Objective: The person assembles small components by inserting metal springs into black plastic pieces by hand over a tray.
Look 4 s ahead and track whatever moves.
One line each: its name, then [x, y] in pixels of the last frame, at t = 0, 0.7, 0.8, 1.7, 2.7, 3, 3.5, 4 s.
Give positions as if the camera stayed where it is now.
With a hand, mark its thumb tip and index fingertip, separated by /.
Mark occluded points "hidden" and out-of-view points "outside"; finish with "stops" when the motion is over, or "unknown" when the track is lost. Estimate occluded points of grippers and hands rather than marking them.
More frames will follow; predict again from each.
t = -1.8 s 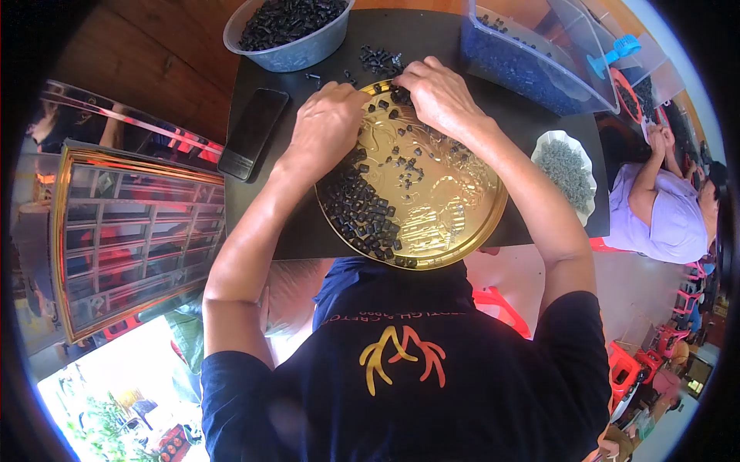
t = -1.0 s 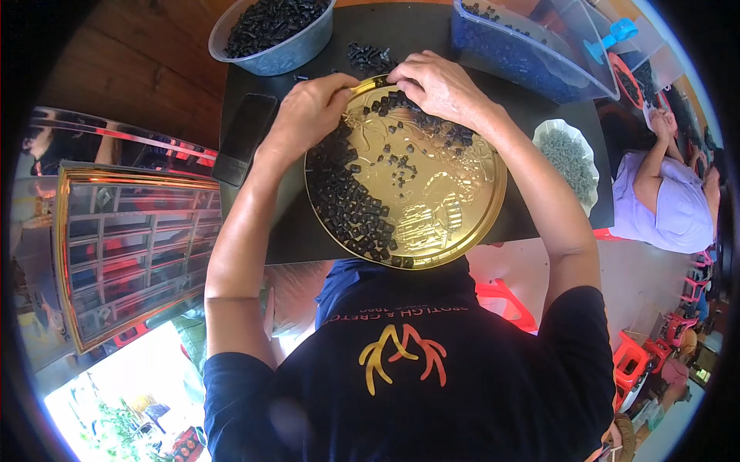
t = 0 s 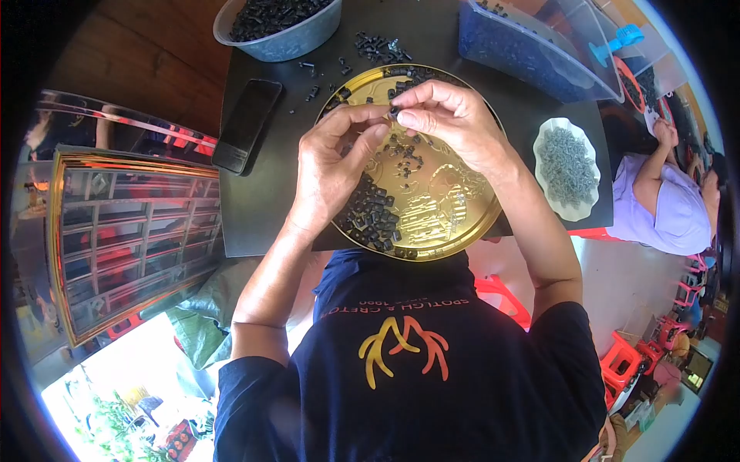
black plastic piece: [394, 112] [361, 138] [366, 145] [425, 177] [425, 184] [413, 182] [375, 170] [389, 165]
left hand: [384, 131]/[382, 109] [359, 144]/[360, 128] [362, 151]/[362, 136] [422, 189]/[421, 174] [427, 191]/[427, 181] [410, 190]/[409, 177] [369, 178]/[372, 164] [386, 175]/[385, 159]
right hand: [405, 118]/[397, 105] [479, 199]/[479, 193] [478, 217]/[477, 211] [455, 177]/[442, 165] [436, 188]/[434, 177] [436, 181]/[428, 164] [420, 138]/[415, 132] [420, 141]/[406, 139]

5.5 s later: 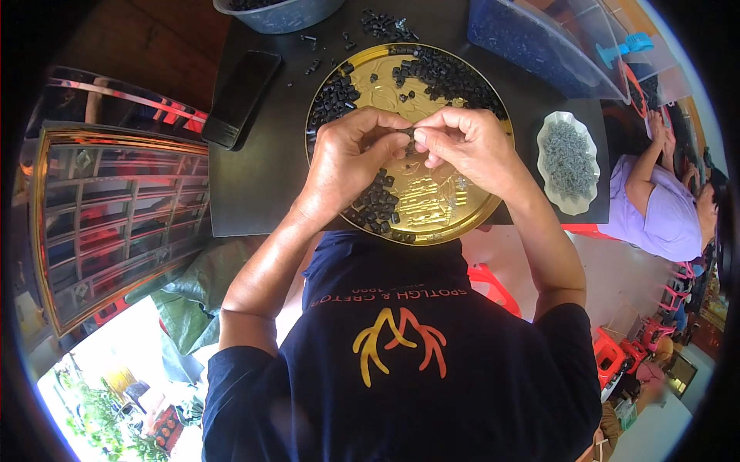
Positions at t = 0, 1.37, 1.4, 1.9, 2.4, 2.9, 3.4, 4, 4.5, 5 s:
black plastic piece: [408, 134] [450, 156] [450, 155] [444, 136] hidden hidden hidden hidden hidden hidden
left hand: [401, 140]/[401, 128] [450, 165]/[461, 141] [452, 162]/[464, 138] [444, 147]/[453, 124] outside [315, 54]/[317, 39] [340, 128]/[346, 117] [370, 150]/[377, 141] [376, 161]/[382, 151] [375, 115]/[380, 104]
right hand: [419, 136]/[417, 137] [490, 158]/[418, 151] [490, 158]/[418, 150] [470, 132]/[417, 132] [453, 107]/[441, 113] [469, 140]/[468, 133] [468, 214]/[465, 207] [486, 175]/[481, 166] [439, 182]/[440, 173] [448, 165]/[452, 157]

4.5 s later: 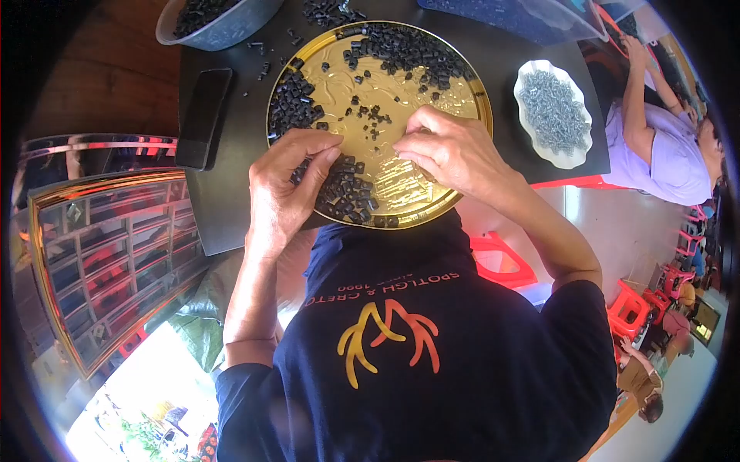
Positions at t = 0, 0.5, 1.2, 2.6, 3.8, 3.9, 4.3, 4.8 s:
black plastic piece: hidden hidden hidden [371, 104] [381, 150] [377, 155] [311, 166] [299, 157]
left hand: [332, 152]/[335, 140] [321, 105]/[324, 93] [347, 56]/[348, 44] [355, 106]/[362, 92] [378, 155]/[381, 145] [372, 161]/[375, 151] [306, 175]/[311, 159] [296, 167]/[300, 152]
right hand: [409, 158]/[408, 149] [413, 139]/[415, 130] [427, 130]/[425, 120] [394, 110]/[388, 96] [391, 152]/[392, 143] [387, 158]/[389, 148] [382, 80]/[382, 73] [364, 79]/[361, 73]

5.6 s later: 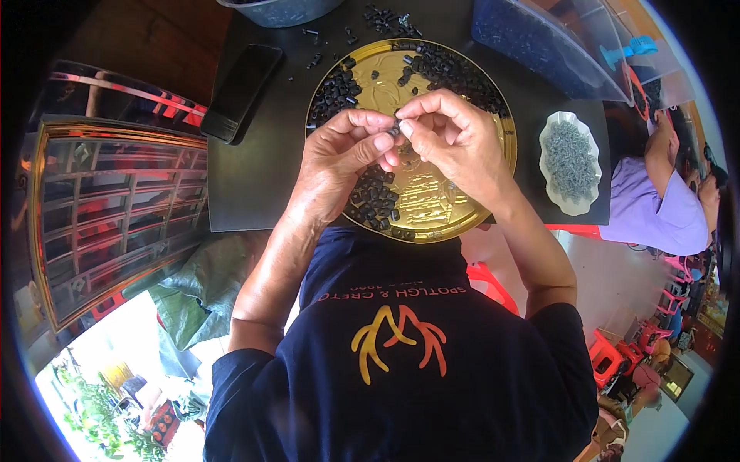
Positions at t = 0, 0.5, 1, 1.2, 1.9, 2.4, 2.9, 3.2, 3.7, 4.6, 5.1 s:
black plastic piece: [393, 132] [398, 136] [401, 141] [403, 141] [418, 126] [431, 139] hidden hidden hidden hidden hidden
black plastic piece: hidden hidden hidden hidden hidden hidden hidden hidden hidden [389, 113] [379, 131]
left hand: [385, 138]/[389, 123] [390, 142]/[392, 130] [395, 147]/[396, 135] [397, 148]/[399, 136] [413, 135]/[414, 120] [420, 145]/[432, 127] outside outside [356, 111]/[360, 96] [384, 121]/[386, 108] [374, 137]/[373, 123]
right hand: [406, 128]/[403, 116] [420, 138]/[413, 130] [413, 141]/[407, 132] [413, 146]/[409, 141] [435, 126]/[432, 132] [454, 138]/[401, 123] [475, 113]/[453, 107] [468, 107]/[458, 102] [413, 79]/[411, 75] [470, 129]/[459, 119] [478, 184]/[478, 178]

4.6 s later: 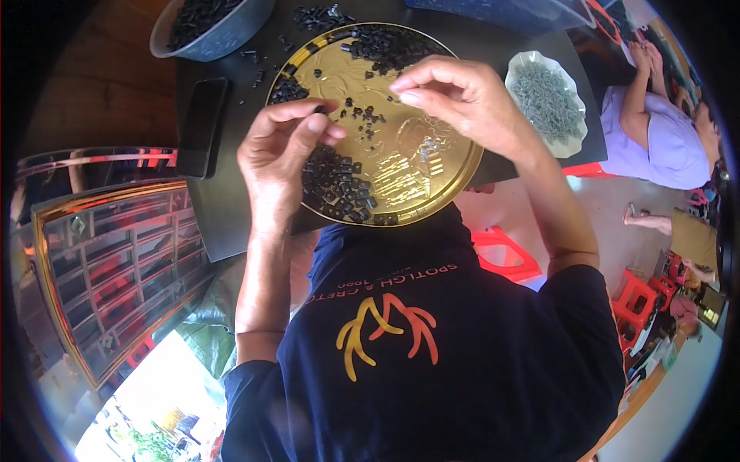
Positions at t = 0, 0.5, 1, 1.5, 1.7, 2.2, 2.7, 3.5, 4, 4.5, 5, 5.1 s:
black plastic piece: [320, 110] [322, 129] [361, 138] [381, 148] [373, 150] [298, 156] [276, 165] [292, 169] [284, 144] [318, 127] [330, 127] [330, 128]
left hand: [317, 118]/[317, 106] [318, 136]/[314, 122] [358, 151]/[356, 134] [377, 161]/[380, 148] [369, 158]/[375, 146] [293, 164]/[293, 149] [274, 172]/[272, 160] [289, 175]/[287, 163] [278, 154]/[280, 140] [317, 135]/[315, 126] [325, 136]/[323, 124] [325, 136]/[324, 127]
right hand: [411, 97]/[398, 90] [447, 150]/[446, 144] [443, 143]/[447, 138] [392, 153]/[394, 141] [381, 150]/[384, 137] [354, 68]/[353, 64] [316, 100]/[308, 96] [323, 68]/[316, 63] [315, 67]/[314, 59] [328, 120]/[315, 112] [343, 126]/[338, 119] [344, 130]/[345, 125]

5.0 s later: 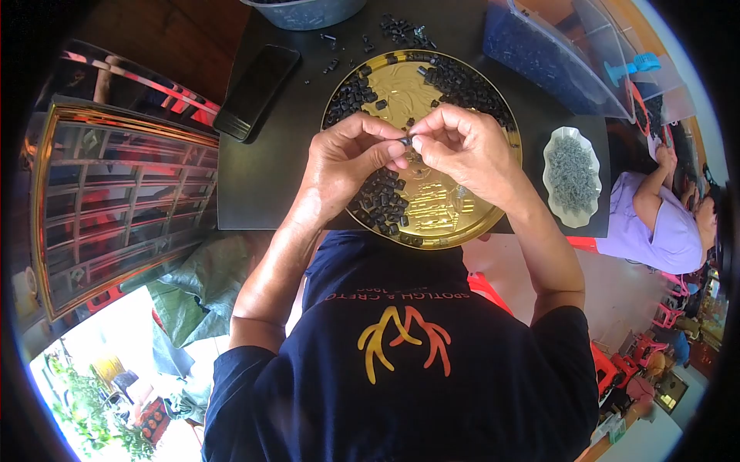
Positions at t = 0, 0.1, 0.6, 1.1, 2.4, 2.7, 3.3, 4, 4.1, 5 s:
black plastic piece: [405, 141] [405, 142] [416, 144] [428, 145] [430, 153] [433, 146] [441, 159] [448, 150] [445, 150] hidden
left hand: [400, 148]/[401, 136] [401, 148]/[401, 139] [413, 147]/[413, 141] [416, 150]/[426, 133] [418, 158]/[427, 145] [424, 147]/[429, 139] [435, 166]/[442, 156] [437, 155]/[448, 143] [435, 156]/[446, 143] [433, 151]/[443, 133]
right hand: [417, 144]/[413, 136] [418, 148]/[417, 143] [425, 147]/[435, 144] [445, 145]/[431, 151] [436, 155]/[432, 154] [438, 151]/[439, 151] [448, 159]/[447, 167] [468, 150]/[431, 149] [465, 151]/[429, 151] [451, 143]/[440, 145]

